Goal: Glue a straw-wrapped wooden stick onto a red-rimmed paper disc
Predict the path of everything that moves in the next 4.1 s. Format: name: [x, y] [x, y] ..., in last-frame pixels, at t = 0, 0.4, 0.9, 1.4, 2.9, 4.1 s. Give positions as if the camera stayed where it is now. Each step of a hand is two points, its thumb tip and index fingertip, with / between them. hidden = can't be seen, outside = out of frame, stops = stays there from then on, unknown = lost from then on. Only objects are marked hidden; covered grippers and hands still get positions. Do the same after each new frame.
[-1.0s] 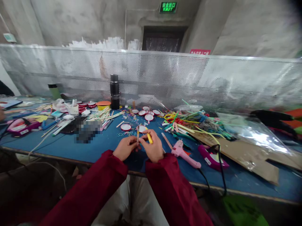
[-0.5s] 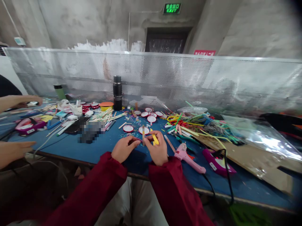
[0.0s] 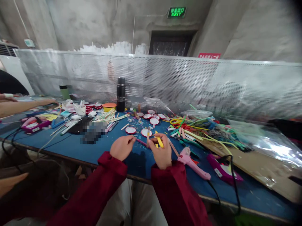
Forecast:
wooden craft stick: [148, 137] [149, 137] [150, 130] [147, 133] stops
yellow marker: [159, 141] [160, 140] [161, 132] [161, 129] [159, 133] [159, 133]
purple marker: [141, 142] [152, 147] [152, 147] [152, 147] hidden hidden
left hand: [134, 138]/[136, 139] [111, 132]/[100, 126] [155, 137]/[151, 141] [154, 137]/[152, 138] [153, 138]/[151, 140] [153, 138]/[150, 140]
right hand: [150, 139]/[155, 136] [151, 139]/[156, 136] [152, 133]/[157, 130] [163, 126]/[157, 126] [156, 130]/[157, 133] [156, 130]/[158, 134]

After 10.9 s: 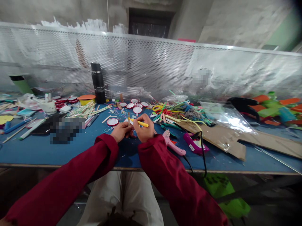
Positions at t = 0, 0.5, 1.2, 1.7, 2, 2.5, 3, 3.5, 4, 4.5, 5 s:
right hand: [135, 120]/[137, 123] [136, 119]/[137, 122] [136, 119]/[138, 122] [137, 119]/[139, 122] [137, 119]/[138, 121] [132, 121]/[134, 117] [133, 120]/[137, 116] [132, 121]/[137, 117] stops

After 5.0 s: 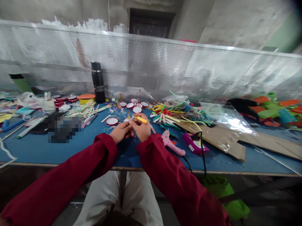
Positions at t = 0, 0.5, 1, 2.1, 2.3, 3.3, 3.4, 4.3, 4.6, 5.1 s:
wooden craft stick: [129, 121] [129, 121] [130, 121] [130, 121] [130, 122] [123, 119] [123, 118] [125, 122] stops
yellow marker: [140, 119] [142, 121] [140, 122] [142, 122] [144, 121] [137, 116] [137, 118] [137, 119] [137, 122] [133, 123]
left hand: [136, 125]/[135, 128] [134, 126]/[133, 126] [136, 125]/[133, 127] [136, 126]/[133, 128] [137, 125]/[134, 129] [126, 120]/[128, 125] [127, 120]/[128, 124] [129, 124]/[129, 129] [128, 122]/[128, 129] [129, 126]/[128, 130]
right hand: [131, 119]/[135, 116] [138, 119]/[138, 119] [137, 119]/[138, 122] [137, 119]/[138, 121] [139, 117]/[140, 118] [133, 116]/[132, 113] [133, 117]/[131, 114] [134, 115]/[130, 115] [133, 119]/[132, 117] [131, 120]/[131, 123]

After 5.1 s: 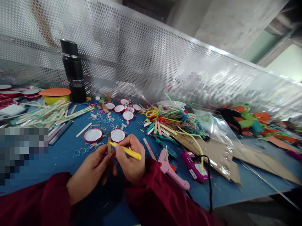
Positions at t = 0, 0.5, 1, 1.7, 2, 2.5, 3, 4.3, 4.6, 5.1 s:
yellow marker: [125, 150] [131, 149] [129, 149] [130, 142] [129, 143] [127, 143] [129, 142] [129, 143] [134, 144] [128, 150]
right hand: [121, 145]/[122, 149] [123, 143]/[123, 148] [121, 143]/[122, 148] [122, 138]/[119, 134] [118, 140]/[119, 137] [115, 144]/[119, 137] [116, 143]/[120, 136] [117, 144]/[120, 137] [134, 137]/[122, 133] [124, 144]/[123, 148]

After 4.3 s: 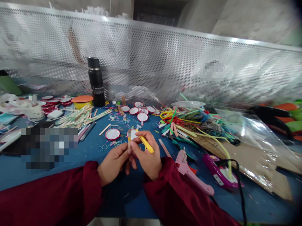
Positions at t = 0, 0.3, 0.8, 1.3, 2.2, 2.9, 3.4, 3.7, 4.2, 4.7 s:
yellow marker: [145, 142] [150, 142] [144, 148] [144, 148] [143, 144] [149, 140] [148, 140] [149, 140] [148, 141] [144, 151]
left hand: [135, 147]/[135, 155] [135, 146]/[134, 152] [136, 146]/[134, 153] [135, 146]/[133, 151] [133, 144]/[134, 152] [57, 152]/[43, 145] [79, 151]/[66, 153] [136, 156]/[131, 154] [137, 147]/[137, 155] [134, 147]/[133, 151]
right hand: [134, 142]/[136, 136] [149, 135]/[138, 132] [140, 142]/[139, 146] [140, 142]/[140, 145] [135, 139]/[133, 136] [135, 139]/[141, 134] [134, 139]/[139, 135] [134, 140]/[140, 135] [137, 138]/[139, 135] [139, 145]/[139, 145]

